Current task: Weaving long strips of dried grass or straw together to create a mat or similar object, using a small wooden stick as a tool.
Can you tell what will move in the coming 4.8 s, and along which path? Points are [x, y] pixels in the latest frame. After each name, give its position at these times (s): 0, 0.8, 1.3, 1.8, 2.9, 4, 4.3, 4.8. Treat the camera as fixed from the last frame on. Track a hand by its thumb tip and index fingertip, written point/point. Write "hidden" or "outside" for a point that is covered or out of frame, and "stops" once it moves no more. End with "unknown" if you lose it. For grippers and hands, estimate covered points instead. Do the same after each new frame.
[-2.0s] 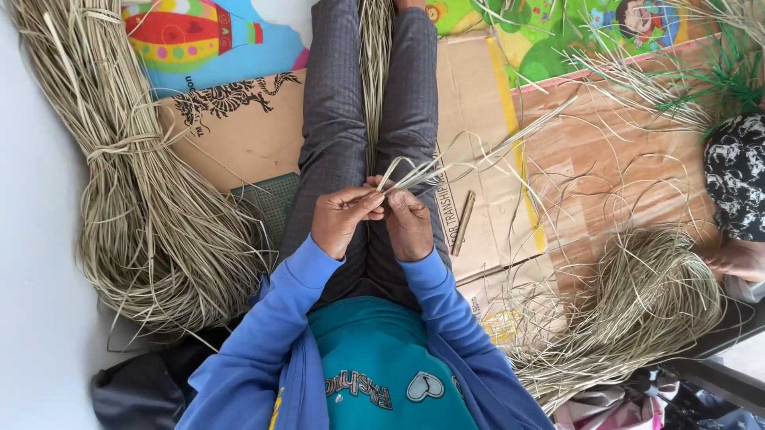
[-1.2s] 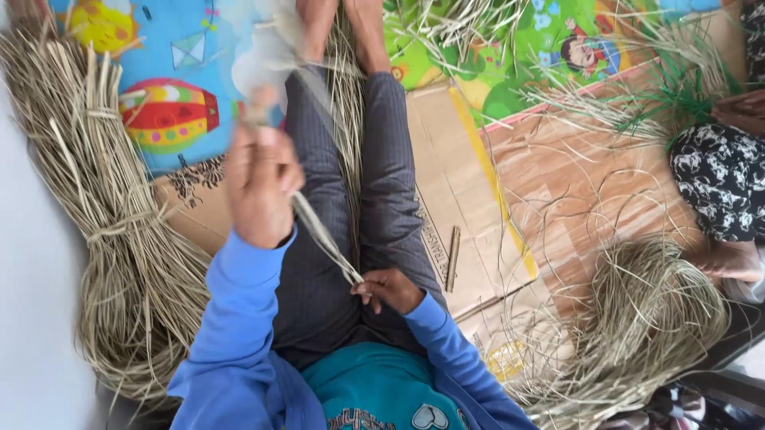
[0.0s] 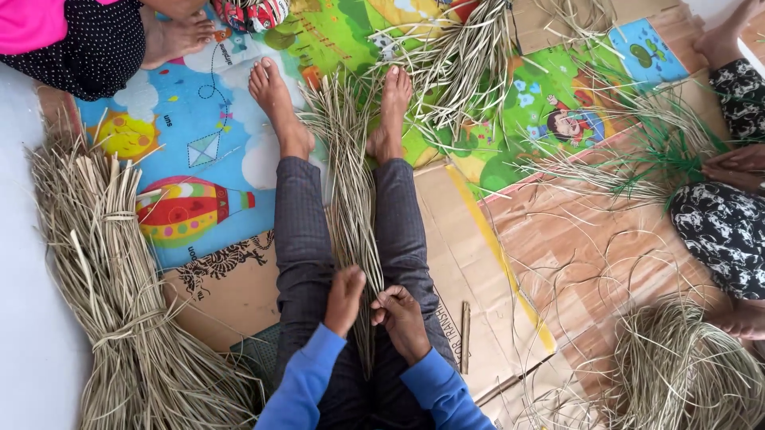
small flat wooden stick: [465, 337] [465, 337] [465, 337] [465, 337] [465, 337] [465, 337] [465, 337] [445, 333]
small bunch of dried grass strips: [361, 245] [356, 274] hidden hidden hidden hidden hidden hidden
left hand: [359, 274]/[360, 270] [372, 300]/[370, 301] [366, 302]/[361, 308] [366, 319]/[360, 320] [368, 289]/[364, 265] [386, 296]/[361, 276] [394, 302]/[371, 273] [433, 340]/[437, 312]
right hand: [385, 296]/[386, 295] [372, 328]/[378, 327] [368, 356]/[383, 363] [362, 399]/[369, 394] [359, 396]/[362, 386] [373, 375]/[369, 376] [373, 368]/[376, 378] [442, 342]/[452, 342]

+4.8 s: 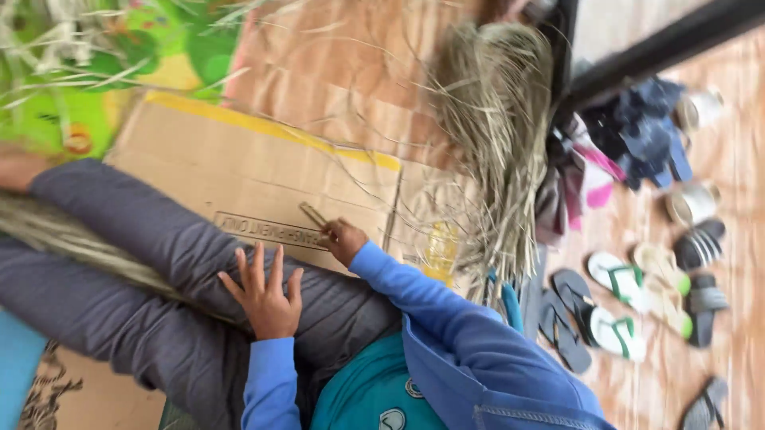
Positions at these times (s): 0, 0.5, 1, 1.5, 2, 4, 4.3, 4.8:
small flat wooden stick: [319, 221] [344, 201] [358, 204] [312, 186] [282, 201] [334, 86] [303, 159] [263, 254]
single long dried grass strip: hidden hidden hidden hidden [183, 221] [99, 339] [63, 232] [190, 259]
left hand: [301, 269]/[279, 247] [300, 260]/[286, 248] [298, 257]/[284, 246] [296, 261]/[288, 252] [262, 257]/[228, 242] outside [147, 329]/[134, 318] [256, 287]/[250, 287]
right hand: [317, 245]/[324, 235] [344, 213]/[353, 192] [352, 203]/[364, 196] [306, 188]/[299, 177] [283, 213]/[288, 205] [331, 84]/[324, 44] [408, 121]/[408, 93] [262, 293]/[263, 285]

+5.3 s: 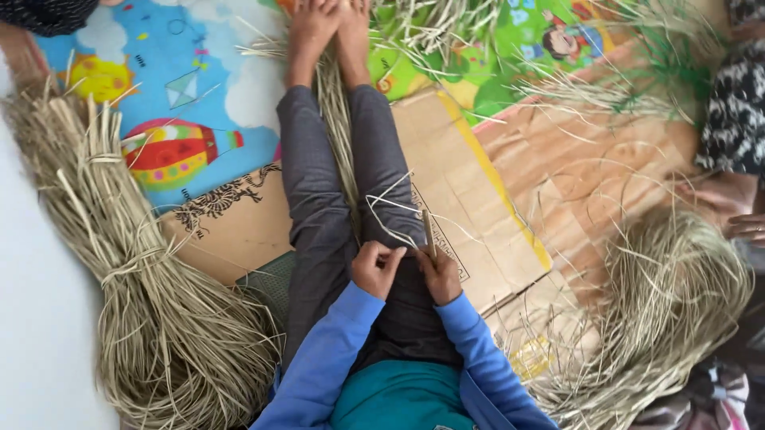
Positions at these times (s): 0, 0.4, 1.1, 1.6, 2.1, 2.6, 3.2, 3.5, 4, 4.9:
small flat wooden stick: [429, 236] [427, 257] [404, 224] [445, 220] [449, 227] [397, 215] [374, 191] [364, 194] [345, 202] [387, 222]
single long dried grass strip: [377, 205] [371, 228] [385, 200] [315, 187] [330, 170] [323, 147] [295, 125] [303, 127] [281, 135] [275, 161]
left hand: [407, 250]/[397, 256] [408, 263]/[404, 261] [386, 245]/[390, 245] [352, 234]/[347, 230] [417, 245]/[416, 243] [390, 236]/[390, 231] [373, 203]/[371, 197] [358, 211]/[360, 210] [348, 217]/[349, 217] [352, 210]/[353, 212]
right hand: [418, 256]/[415, 256] [428, 265]/[428, 259] [406, 237]/[405, 251] [446, 228]/[437, 245] [447, 234]/[442, 247] [398, 228]/[399, 240] [378, 199]/[371, 224] [372, 202]/[369, 227] [353, 211]/[355, 231] [391, 232]/[386, 251]

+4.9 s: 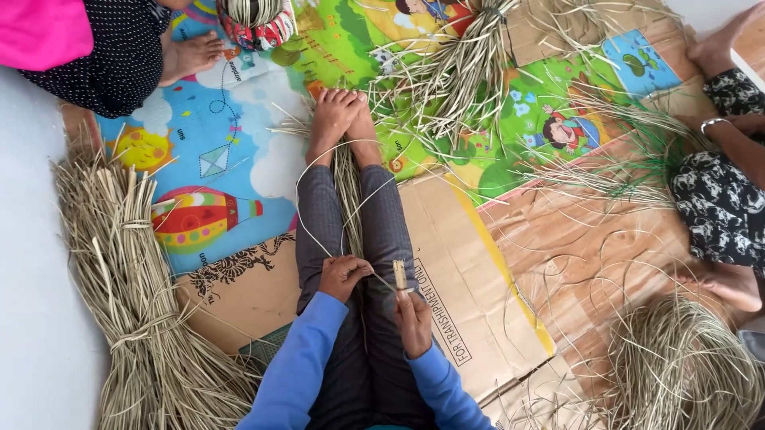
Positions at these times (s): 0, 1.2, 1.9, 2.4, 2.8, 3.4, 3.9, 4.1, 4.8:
small flat wooden stick: [400, 283] [381, 265] [387, 275] [418, 277] [401, 287] [454, 289] [460, 275] [443, 277] [422, 277]
single long dried grass strip: [305, 221] [276, 223] [262, 234] [328, 244] [338, 246] [429, 260] [414, 247] [416, 247] [408, 304]
left hand: [369, 270]/[369, 272] [375, 281]/[377, 277] [373, 271]/[371, 271] [370, 278]/[365, 275] [368, 270]/[375, 269] [418, 272]/[420, 268] [413, 289]/[413, 286] [410, 296]/[414, 293] [412, 318]/[409, 322]
right hand: [404, 292]/[398, 311] [384, 278]/[381, 279] [391, 288]/[388, 309] [416, 288]/[404, 303] [388, 301]/[391, 303] [461, 299]/[434, 317] [448, 265]/[426, 268] [433, 275]/[427, 287] [416, 281]/[425, 294]

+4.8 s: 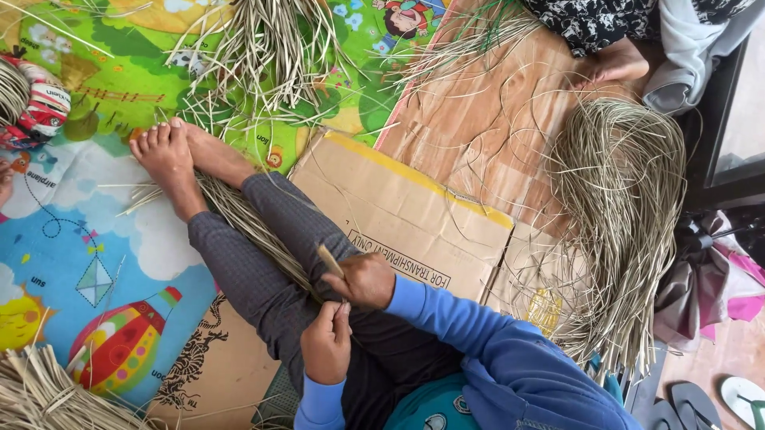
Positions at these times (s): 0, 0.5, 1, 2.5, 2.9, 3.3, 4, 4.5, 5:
small flat wooden stick: [333, 264] [373, 196] [383, 238] [368, 216] [440, 181] [382, 250] [354, 274] [333, 275] [371, 213]
single long dried grass strip: [335, 299] [332, 290] [320, 283] [357, 292] [325, 322] [342, 279] [344, 303] [316, 263] [345, 294]
left hand: [345, 311]/[345, 314] [257, 412]/[269, 401] [306, 310]/[312, 323] [329, 343]/[328, 356] outside/[241, 423] [327, 314]/[341, 306] [341, 315]/[349, 311] [344, 313]/[348, 319] [307, 368]/[320, 377]
right hand: [328, 273]/[347, 275] [363, 193]/[380, 206] [368, 233]/[354, 230] [357, 222]/[379, 235] [427, 175]/[443, 190] [372, 250]/[365, 272] [339, 290]/[340, 299] [326, 291]/[355, 294] [362, 220]/[384, 233]

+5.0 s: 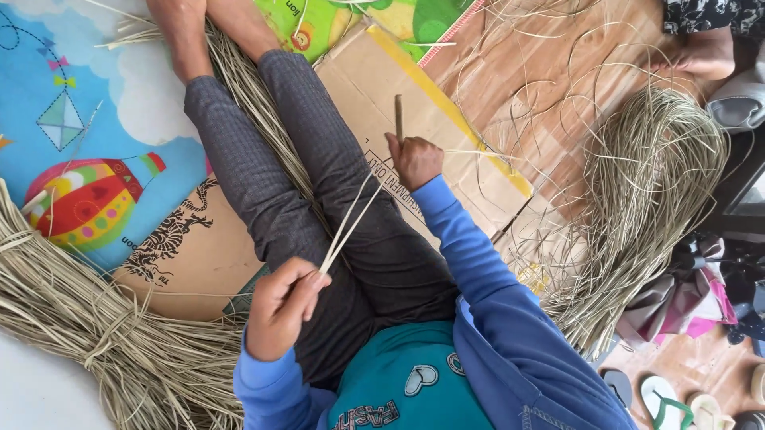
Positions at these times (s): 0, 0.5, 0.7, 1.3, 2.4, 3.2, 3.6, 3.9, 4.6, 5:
small flat wooden stick: [399, 129] [473, 129] [385, 190] [329, 216] [464, 118] [582, 258] [362, 226] [353, 207] [406, 126] [506, 167]
single long dried grass strip: [359, 209] [342, 219] [355, 230] [334, 231] [354, 215] [356, 200] [396, 158] [379, 166] [382, 229] [334, 185]
left hand: [316, 276]/[326, 287] [315, 265]/[315, 282] [343, 250]/[341, 265] [334, 241]/[335, 249] [316, 264]/[311, 293] [347, 242]/[348, 245] [354, 254]/[350, 254] [352, 247]/[349, 244] [336, 325]/[339, 329] [291, 262]/[308, 258]
right hand: [388, 134]/[405, 156] [454, 124]/[433, 128] [375, 195]/[353, 204] [315, 221]/[344, 217] [443, 118]/[433, 122] [548, 254]/[489, 216] [345, 234]/[357, 221] [344, 226]/[359, 223] [396, 136]/[411, 159] [473, 136]/[467, 129]

